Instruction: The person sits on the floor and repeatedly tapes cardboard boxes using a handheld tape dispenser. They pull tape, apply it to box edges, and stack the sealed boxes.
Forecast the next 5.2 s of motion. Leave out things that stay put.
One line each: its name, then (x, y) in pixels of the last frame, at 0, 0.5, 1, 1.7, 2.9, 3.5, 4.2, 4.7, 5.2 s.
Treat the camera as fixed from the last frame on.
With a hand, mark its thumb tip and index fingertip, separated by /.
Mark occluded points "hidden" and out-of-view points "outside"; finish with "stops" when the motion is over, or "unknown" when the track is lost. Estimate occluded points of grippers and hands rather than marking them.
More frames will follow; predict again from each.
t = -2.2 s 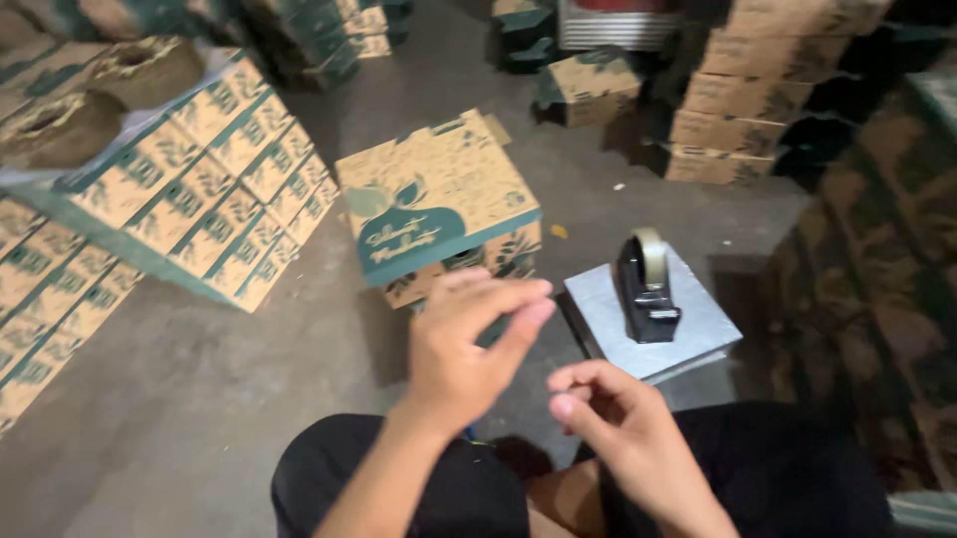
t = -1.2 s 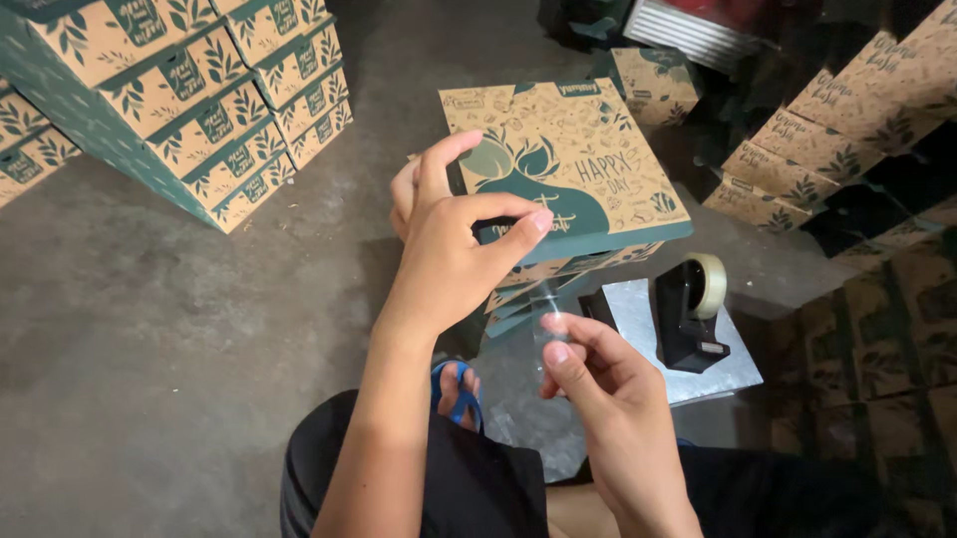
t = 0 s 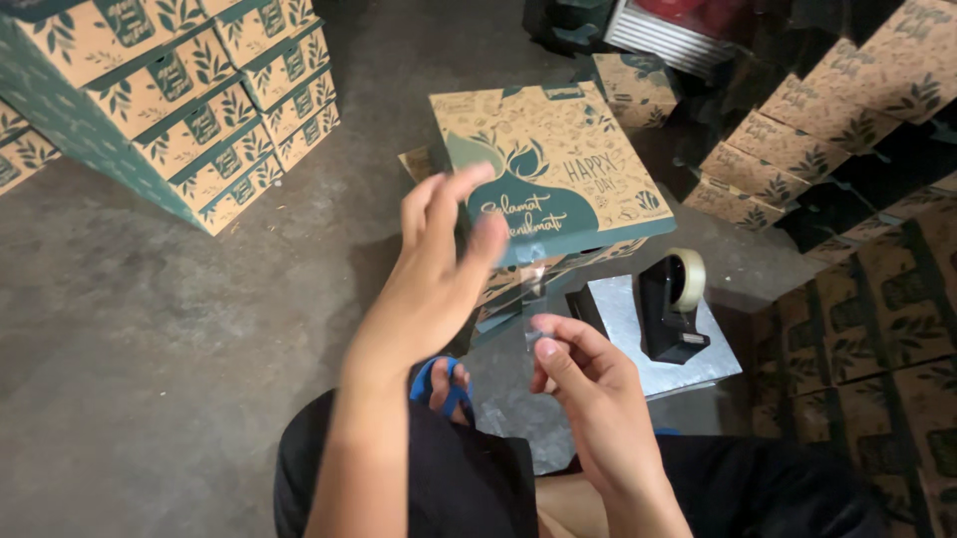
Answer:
tan and green printed cardboard box: (547, 172) (549, 173) (550, 176) (552, 180) (569, 197) (556, 191) stops
strip of clear tape: (534, 291) (542, 292) (532, 293) (514, 279) (526, 271) hidden hidden hidden hidden
left hand: (513, 235)/(482, 160) (529, 285)/(501, 203) (518, 268)/(492, 198) (525, 255)/(490, 199) (534, 253)/(494, 208) (520, 252)/(480, 195) (618, 299)/(573, 259) (674, 362)/(680, 296) (685, 342)/(678, 284)
right hand: (544, 346)/(531, 328) (549, 349)/(535, 331) (547, 353)/(536, 332) (507, 300)/(505, 304) (513, 300)/(500, 299) (552, 316)/(544, 323) (691, 317)/(700, 329) (688, 314)/(690, 334) (689, 375)/(693, 400)

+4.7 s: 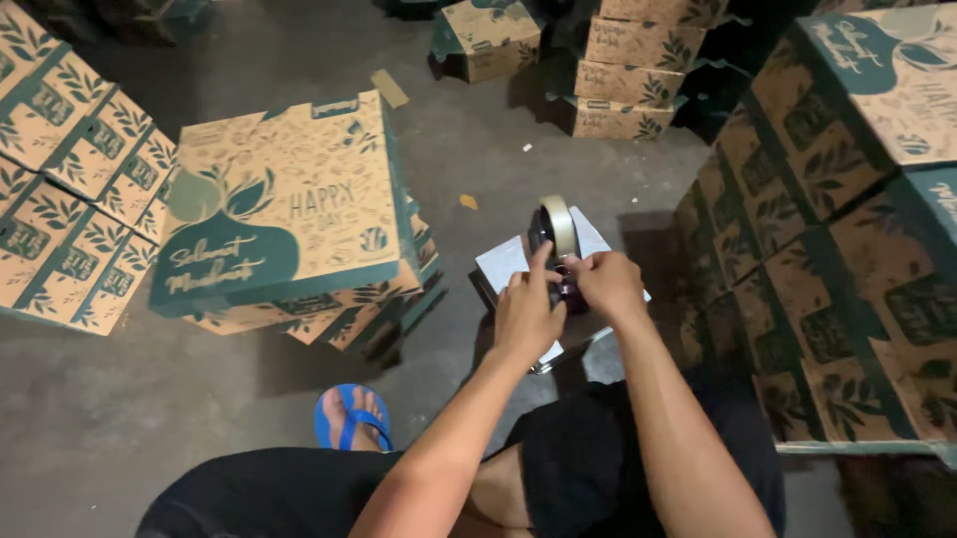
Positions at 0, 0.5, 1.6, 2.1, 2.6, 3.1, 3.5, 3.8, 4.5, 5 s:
tan and green printed cardboard box: (284, 209) (284, 209) (284, 209) (284, 209) (286, 211) (288, 226) (315, 205) (285, 210) (284, 208) (270, 209)
strip of clear tape: hidden (581, 302) (575, 341) (382, 309) (368, 303) (382, 317) (397, 317) (378, 295) (372, 285) (369, 277)
left hand: (562, 315)/(545, 247) (573, 289)/(547, 233) (569, 338)/(557, 321) (375, 243)/(356, 231) (357, 244)/(338, 231) (311, 235)/(281, 209) (371, 316)/(337, 268) (353, 305)/(330, 272) (345, 287)/(293, 235) (339, 318)/(358, 277)
right hand: (571, 259)/(583, 276) (582, 322)/(593, 345) (563, 359)/(560, 368) (398, 373)/(396, 356) (376, 365)/(374, 343) (390, 366)/(389, 350) (411, 333)/(411, 323) (406, 326)/(403, 319) (391, 309)/(403, 298) (377, 312)/(388, 308)

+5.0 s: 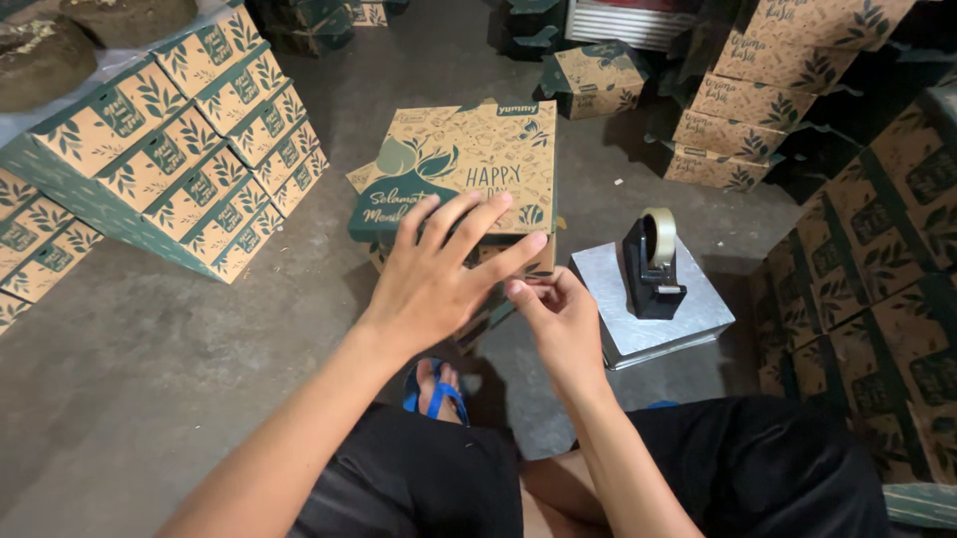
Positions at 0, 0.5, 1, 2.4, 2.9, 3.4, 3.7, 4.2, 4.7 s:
tan and green printed cardboard box: (461, 179) (472, 178) (491, 188) outside outside outside outside outside outside
strip of clear tape: (523, 250) (539, 231) hidden hidden hidden hidden hidden hidden hidden
left hand: (500, 276)/(540, 238) (518, 251)/(565, 216) (534, 260)/(588, 236) outside unknown
right hand: (513, 285)/(520, 285) (528, 271)/(533, 259) (560, 265)/(563, 249) outside outside outside outside unknown

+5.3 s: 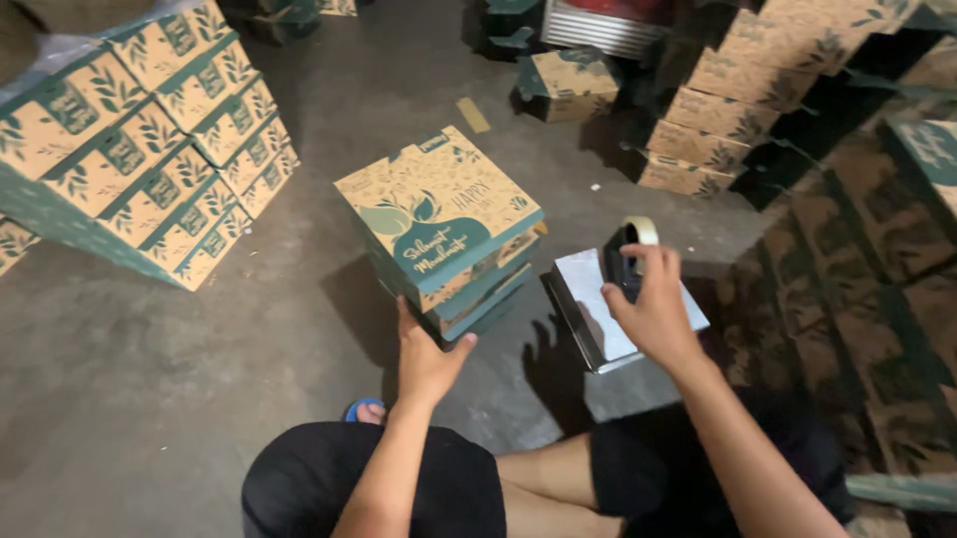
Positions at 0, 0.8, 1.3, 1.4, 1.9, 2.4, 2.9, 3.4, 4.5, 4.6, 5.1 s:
stack of tan and green cardboard boxes: (476, 299) (483, 291) (474, 314) (462, 319) stops
strip of clear tape: hidden hidden hidden hidden hidden hidden (652, 331) (651, 340) (642, 339) (652, 342) (536, 286)
left hand: (471, 336)/(410, 291) (471, 332)/(418, 291) (456, 353)/(403, 320) (446, 355)/(405, 329) (487, 397)/(468, 412) (651, 325)/(633, 267) (647, 317)/(632, 270) (642, 308)/(646, 325) (647, 308)/(643, 309) (654, 309)/(648, 304) (542, 238)/(534, 226)
right hand: (610, 292)/(632, 253) (519, 311)/(547, 259) (506, 333)/(515, 291) (505, 349)/(516, 301) (673, 285)/(671, 285) (644, 279)/(641, 293) (656, 351)/(651, 362) (660, 359)/(656, 363) (649, 368)/(643, 371) (647, 378)/(640, 382) (542, 326)/(536, 318)

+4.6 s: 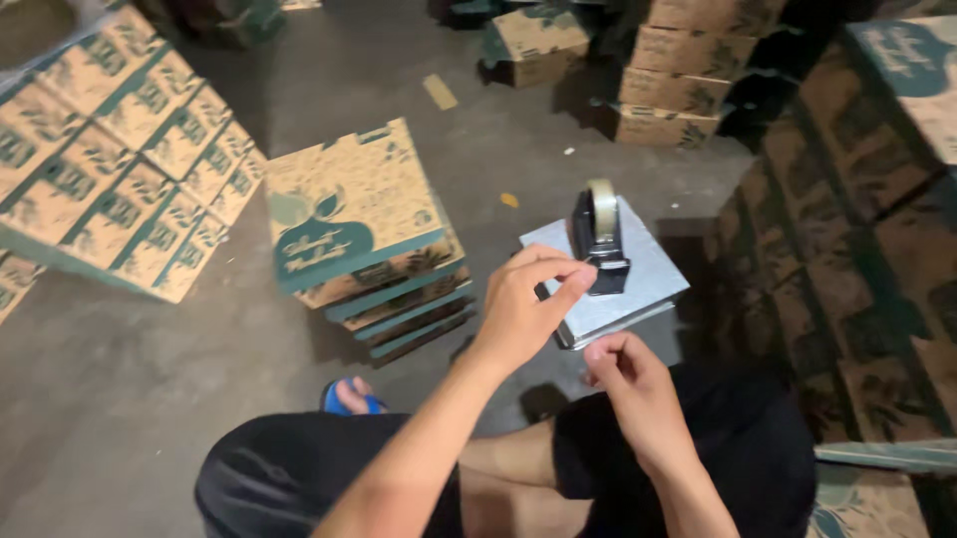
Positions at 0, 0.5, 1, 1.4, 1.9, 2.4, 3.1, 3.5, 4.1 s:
strip of clear tape: (589, 314) (430, 269) (426, 283) (419, 284) (425, 268) (442, 297) (468, 346) (478, 361) (455, 309)
left hand: (580, 279)/(578, 274) (420, 218)/(417, 205) (417, 241)/(413, 219) (407, 225)/(411, 223) (404, 206)/(404, 203) (412, 243)/(414, 231) (434, 300)/(448, 292) (472, 358)/(490, 349) (426, 256)/(428, 232)
right hand: (591, 352)/(587, 357) (442, 312)/(442, 303) (439, 322)/(438, 314) (435, 326)/(436, 319) (440, 326)/(439, 308) (458, 340)/(460, 332) (491, 371)/(489, 364) (489, 381)/(488, 380) (478, 366)/(473, 343)

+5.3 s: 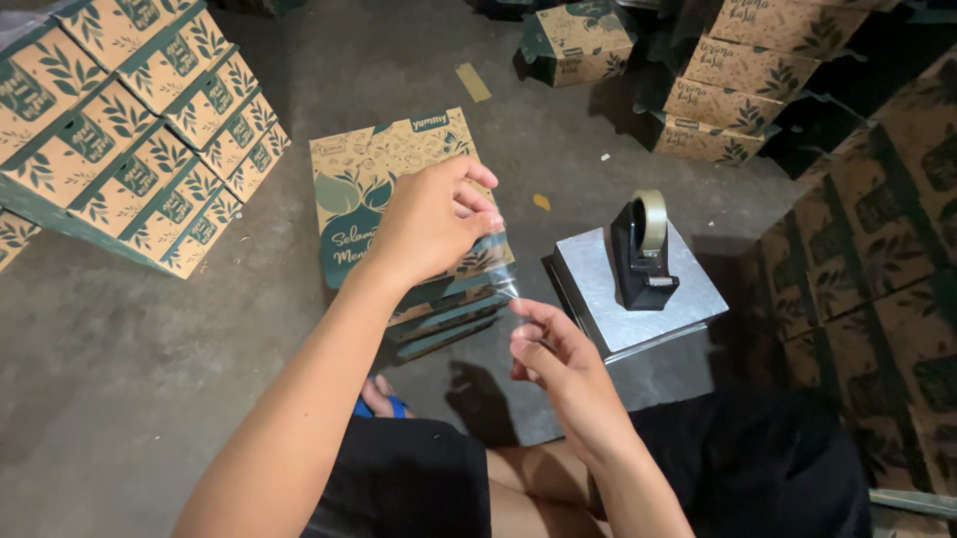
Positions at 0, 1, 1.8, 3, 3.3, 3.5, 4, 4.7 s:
tan and green printed cardboard box: (404, 202) (404, 202) (417, 218) (434, 238) (432, 238) (433, 238) (434, 232) (435, 229)
strip of clear tape: (501, 269) (482, 275) (492, 325) (474, 341) (480, 336) (481, 330) (489, 307) hidden
left hand: (495, 219)/(493, 189) (472, 224)/(472, 192) (466, 276)/(452, 218) (426, 323)/(380, 227) stops
right hand: (517, 345)/(510, 310) (498, 351)/(491, 314) (513, 368)/(508, 368) (472, 408)/(470, 389) (477, 402)/(478, 385) (483, 366)/(483, 358) (496, 318)/(504, 302) (547, 273)/(527, 271)

